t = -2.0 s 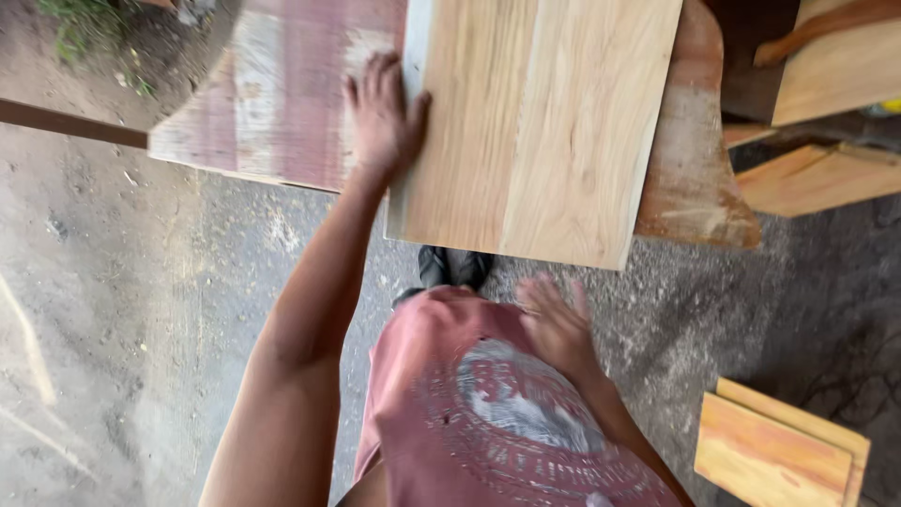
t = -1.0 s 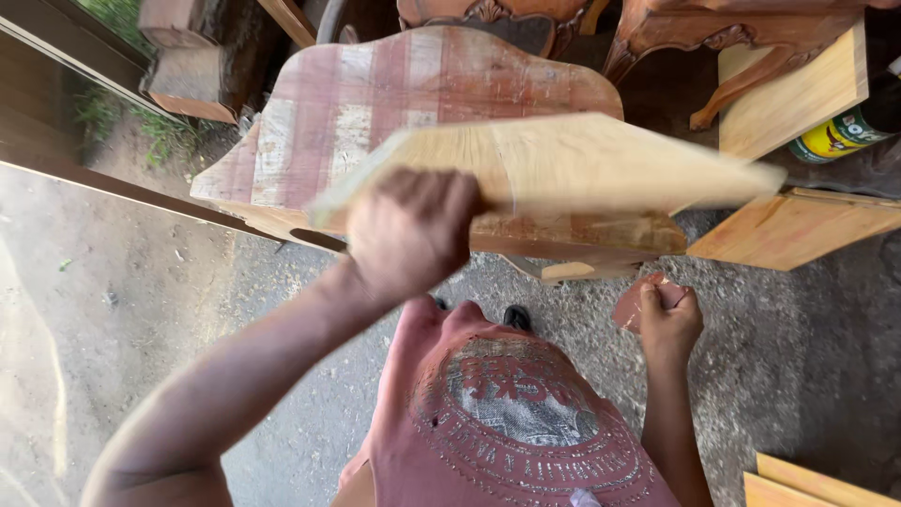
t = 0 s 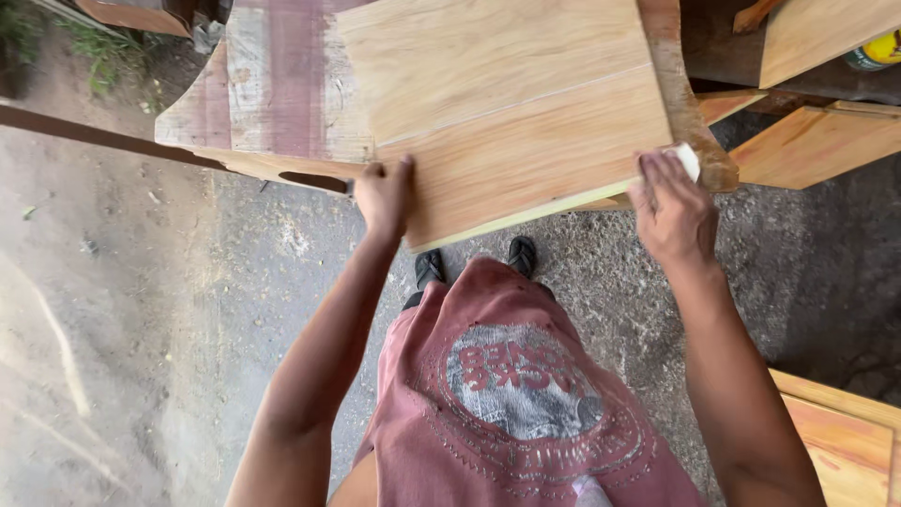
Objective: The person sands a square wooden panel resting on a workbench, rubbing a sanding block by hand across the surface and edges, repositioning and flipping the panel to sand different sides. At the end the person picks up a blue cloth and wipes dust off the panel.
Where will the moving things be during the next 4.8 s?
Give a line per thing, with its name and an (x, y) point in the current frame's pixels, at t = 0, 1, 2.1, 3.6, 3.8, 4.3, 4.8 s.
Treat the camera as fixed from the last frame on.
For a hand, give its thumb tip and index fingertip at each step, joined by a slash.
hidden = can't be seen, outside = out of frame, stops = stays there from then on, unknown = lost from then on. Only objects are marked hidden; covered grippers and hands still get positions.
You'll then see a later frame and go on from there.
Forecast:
light wooden panel with a pale edge strip: (514, 113) (539, 135) (527, 83) (536, 94) (543, 93) (537, 99) (547, 117)
reddish piece of sandpaper: (676, 163) (702, 165) (421, 226) (545, 44) hidden hidden hidden
left hand: (407, 163)/(392, 182) (474, 118)/(439, 73) (462, 248)/(458, 239) (570, 80)/(581, 44) (396, 52)/(410, 30) (491, 5)/outside (424, 191)/(426, 157)
right hand: (643, 182)/(652, 156) (644, 185)/(640, 153) (403, 155)/(379, 159) (580, 122)/(618, 83) (578, 121)/(620, 81) (582, 119)/(617, 71) (491, 80)/(530, 28)

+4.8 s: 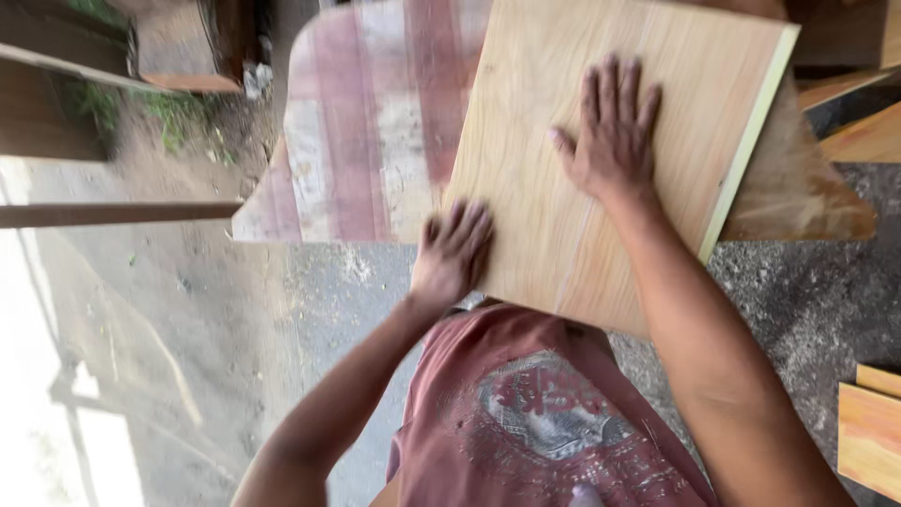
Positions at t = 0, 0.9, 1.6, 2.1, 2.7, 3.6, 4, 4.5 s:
reddish piece of sandpaper: hidden hidden hidden hidden hidden hidden (460, 283) (589, 199)
left hand: (486, 251)/(485, 216) (466, 264)/(460, 230) (473, 217)/(470, 184) (534, 38)/outside (595, 2)/outside unknown
right hand: (548, 129)/(588, 67) (550, 127)/(598, 60) (555, 126)/(602, 61) (555, 131)/(598, 66) (553, 135)/(600, 70) (573, 128)/(601, 83) (574, 124)/(592, 88) (607, 221)/(597, 206)

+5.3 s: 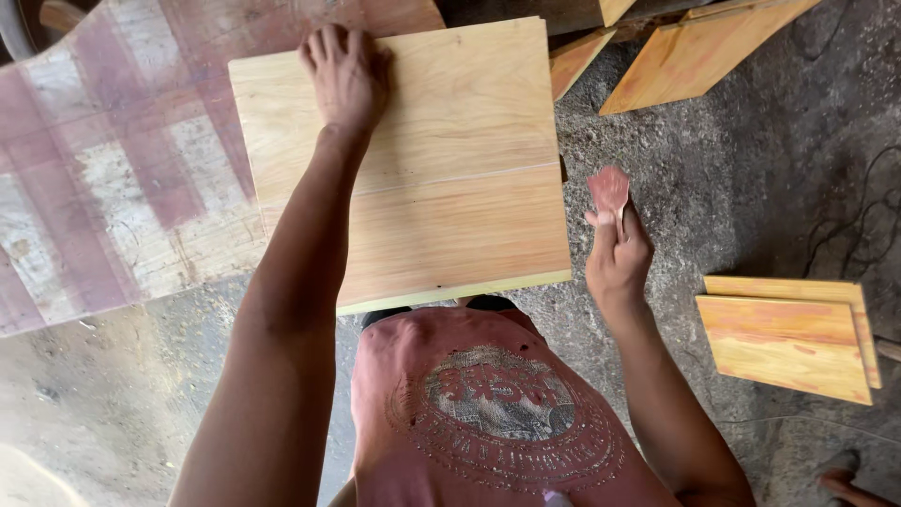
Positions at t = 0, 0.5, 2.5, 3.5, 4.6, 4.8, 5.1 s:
light wooden panel with a pale edge strip: (408, 166) (403, 138) (407, 164) (371, 142) (381, 139) (388, 140) (377, 133)
reddish piece of sandpaper: (608, 194) (563, 179) (419, 242) (378, 223) (428, 224) (290, 223) (521, 234)
left hand: (394, 40)/(370, 29) (395, 43)/(343, 5) (385, 203)/(354, 152) (265, 199)/(260, 192) (242, 198)/(239, 197) (209, 198)/(197, 192) (212, 198)/(190, 194)
right hand: (597, 215)/(592, 198) (544, 198)/(564, 166) (414, 286)/(399, 265) (361, 253)/(336, 230) (427, 271)/(403, 253) (322, 271)/(294, 249) (493, 276)/(473, 260)

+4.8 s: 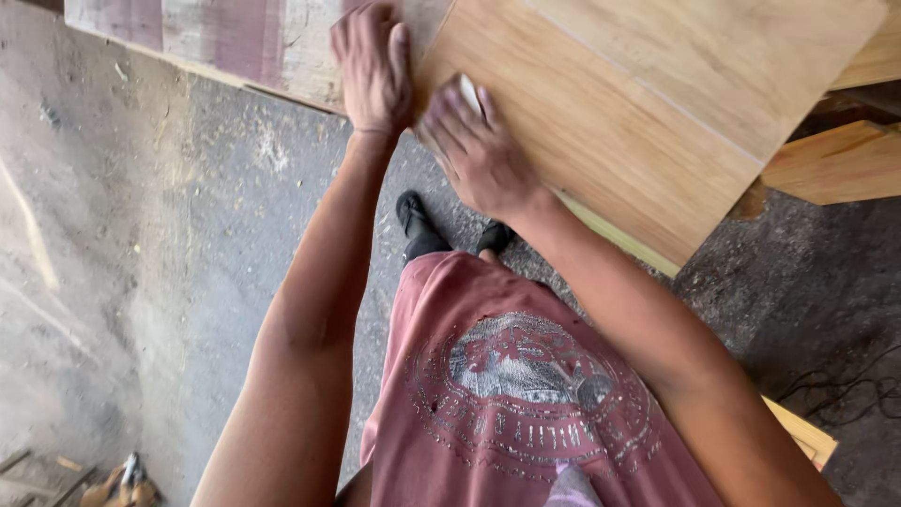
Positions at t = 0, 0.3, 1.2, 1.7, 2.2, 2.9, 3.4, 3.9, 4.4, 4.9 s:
light wooden panel with a pale edge strip: (648, 77) (647, 66) (638, 80) (630, 82) (620, 94) (651, 76) (638, 60) (639, 51) (639, 67) (638, 61)
reddish piece of sandpaper: (465, 99) (666, 245) (501, 126) (504, 97) (568, 146) (456, 30) (555, 103) (680, 211) (719, 225) (628, 122)
left hand: (405, 21)/(390, 7) (405, 24)/(380, 3) (414, 25)/(394, 14) (414, 26)/(391, 15) (409, 36)/(385, 12) (400, 22)/(390, 12) (417, 29)/(396, 10) stops
right hand: (461, 167)/(452, 128) (606, 266)/(597, 240) (482, 174)/(474, 140) (483, 158)/(473, 126) (529, 188)/(520, 161) (441, 100)/(430, 65) (509, 148)/(502, 121) (624, 233)/(613, 205) (655, 235)/(648, 205) (585, 163)/(566, 137)

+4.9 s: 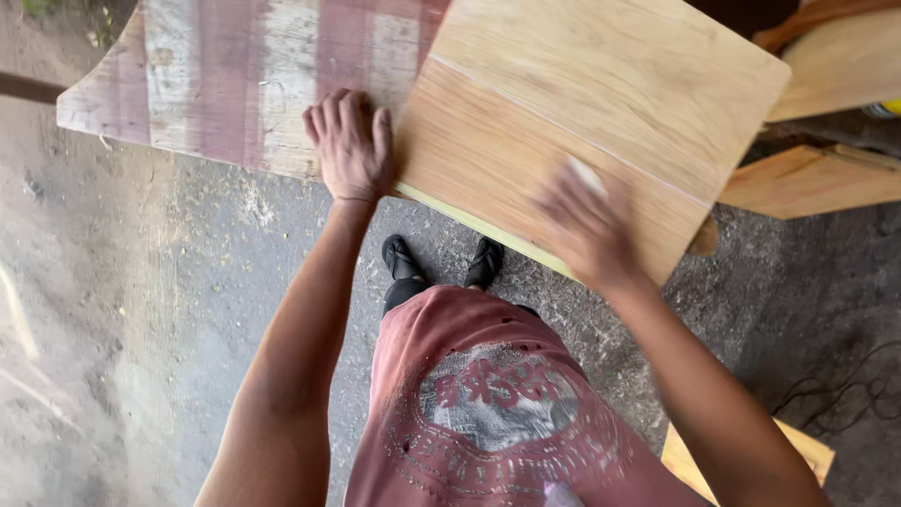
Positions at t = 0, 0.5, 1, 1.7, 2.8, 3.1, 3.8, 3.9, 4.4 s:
light wooden panel with a pale edge strip: (584, 124) (586, 115) (590, 124) (590, 127) (551, 123) (547, 99) (543, 90) (528, 90) (460, 29)
reddish piece of sandpaper: (581, 177) (460, 93) (466, 78) (461, 64) (666, 120) (665, 71) (558, 205) (560, 200) (544, 114)
left hand: (385, 109)/(363, 96) (385, 111)/(360, 94) (380, 113)/(363, 102) (379, 115)/(362, 103) (496, 276)/(474, 281) (520, 262)/(498, 256) (379, 132)/(337, 126) (372, 154)/(337, 159) (329, 131)/(303, 144)
right hand: (547, 215)/(527, 194) (450, 152)/(441, 121) (440, 125)/(428, 99) (444, 120)/(435, 86) (638, 141)/(626, 109) (614, 88)/(615, 51) (541, 237)/(536, 205) (547, 233)/(538, 201) (520, 149)/(510, 117)

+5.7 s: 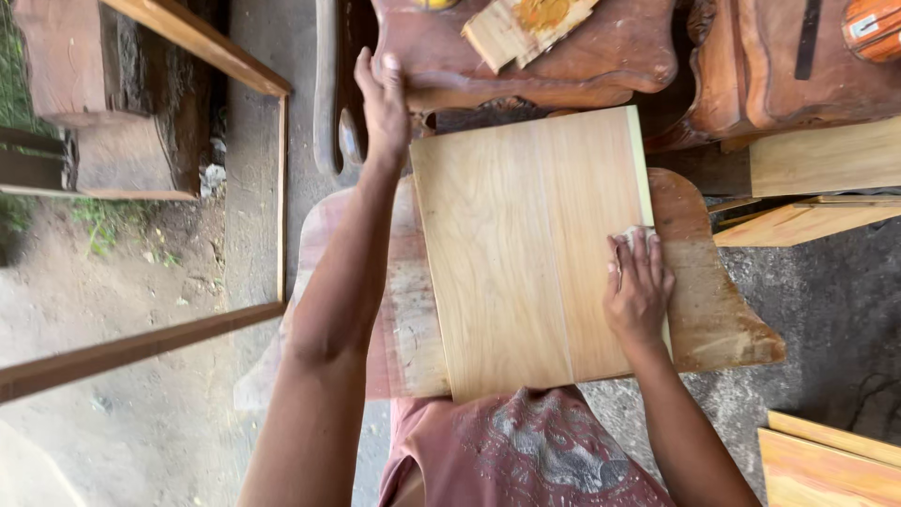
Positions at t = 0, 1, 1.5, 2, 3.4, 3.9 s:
reddish piece of sandpaper: (636, 239) (539, 339) hidden hidden (419, 115) hidden
left hand: (398, 50)/(372, 35) (517, 350)/(497, 303) (471, 263)/(467, 231) (445, 249)/(444, 218) (438, 166)/(433, 129) (459, 184)/(451, 152)
right hand: (613, 263)/(619, 235) (556, 328)/(550, 319) (525, 247)/(551, 200) (535, 254)/(555, 210) stops

